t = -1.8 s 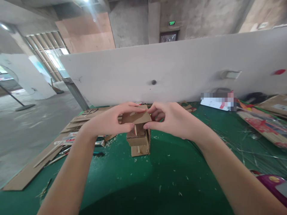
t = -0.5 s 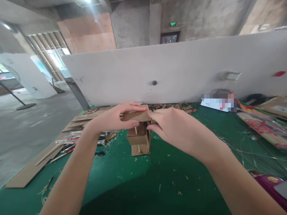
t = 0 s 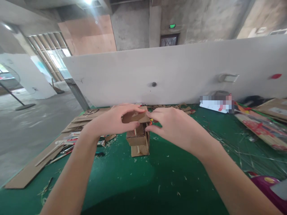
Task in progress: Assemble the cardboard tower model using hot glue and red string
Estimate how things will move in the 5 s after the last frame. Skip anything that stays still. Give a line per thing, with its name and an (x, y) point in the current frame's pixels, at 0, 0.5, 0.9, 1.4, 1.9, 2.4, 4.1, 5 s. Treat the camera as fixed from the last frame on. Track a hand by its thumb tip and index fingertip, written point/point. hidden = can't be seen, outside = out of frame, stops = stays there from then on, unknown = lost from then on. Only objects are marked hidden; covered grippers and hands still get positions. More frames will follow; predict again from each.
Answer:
left hand: (140, 123)/(146, 112) (158, 125)/(146, 118) (156, 124)/(144, 117) (151, 118)/(145, 116) (150, 118)/(147, 101) (150, 119)/(142, 113) (119, 117)/(121, 111) (113, 106)/(111, 104)
right hand: (149, 127)/(148, 122) (153, 122)/(145, 111) (150, 110)/(150, 111) (138, 97)/(139, 97) (137, 93)/(137, 94) (147, 95)/(141, 99) (143, 132)/(139, 112) (141, 131)/(139, 111)

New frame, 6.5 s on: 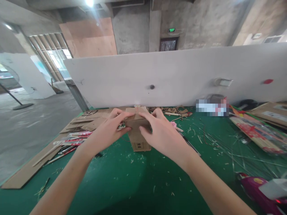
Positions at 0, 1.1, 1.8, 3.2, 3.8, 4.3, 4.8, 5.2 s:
pink hot glue gun: (174, 125) (174, 125) (174, 125) (174, 125) (174, 125) (174, 125) (170, 126) (176, 118)
left hand: (129, 127)/(134, 116) (126, 127)/(132, 116) (137, 134)/(130, 113) (133, 127)/(131, 108) (134, 127)/(132, 111) (137, 126)/(131, 111) stops
right hand: (144, 127)/(139, 116) (143, 125)/(140, 111) (134, 126)/(138, 112) (137, 125)/(137, 110) (138, 125)/(137, 110) unknown

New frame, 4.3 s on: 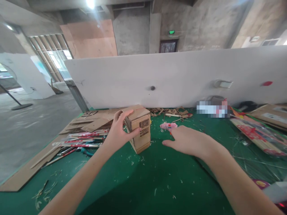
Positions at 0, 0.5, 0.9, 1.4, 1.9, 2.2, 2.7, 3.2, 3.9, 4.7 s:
pink hot glue gun: (170, 127) (172, 128) (179, 119) (169, 121) (158, 124) (157, 125) (157, 125) (158, 124) (162, 123) (165, 120)

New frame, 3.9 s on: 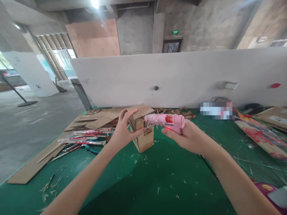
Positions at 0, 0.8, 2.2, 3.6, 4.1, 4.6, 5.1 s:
pink hot glue gun: (169, 121) (172, 119) (178, 117) (177, 117) (172, 121) (168, 125) (164, 126)
right hand: (162, 130)/(171, 134) (166, 128)/(175, 133) (171, 124)/(181, 131) (171, 125)/(172, 129) (166, 129)/(167, 131) (162, 133)/(172, 137) (158, 134)/(169, 139)

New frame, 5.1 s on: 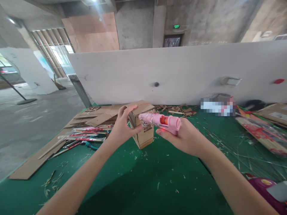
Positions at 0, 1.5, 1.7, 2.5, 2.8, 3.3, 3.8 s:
pink hot glue gun: (164, 121) hidden (180, 127) (178, 133) (176, 137) stops
left hand: (141, 126)/(137, 107) (142, 127)/(136, 108) (140, 124)/(137, 107) (125, 107)/(136, 108) stops

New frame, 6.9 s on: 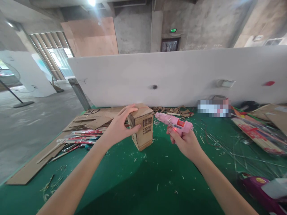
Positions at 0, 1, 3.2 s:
left hand: (140, 125)/(139, 111) (140, 125)/(139, 111) (136, 125)/(133, 110)
right hand: (168, 128)/(168, 134) (170, 129)/(174, 138) unknown

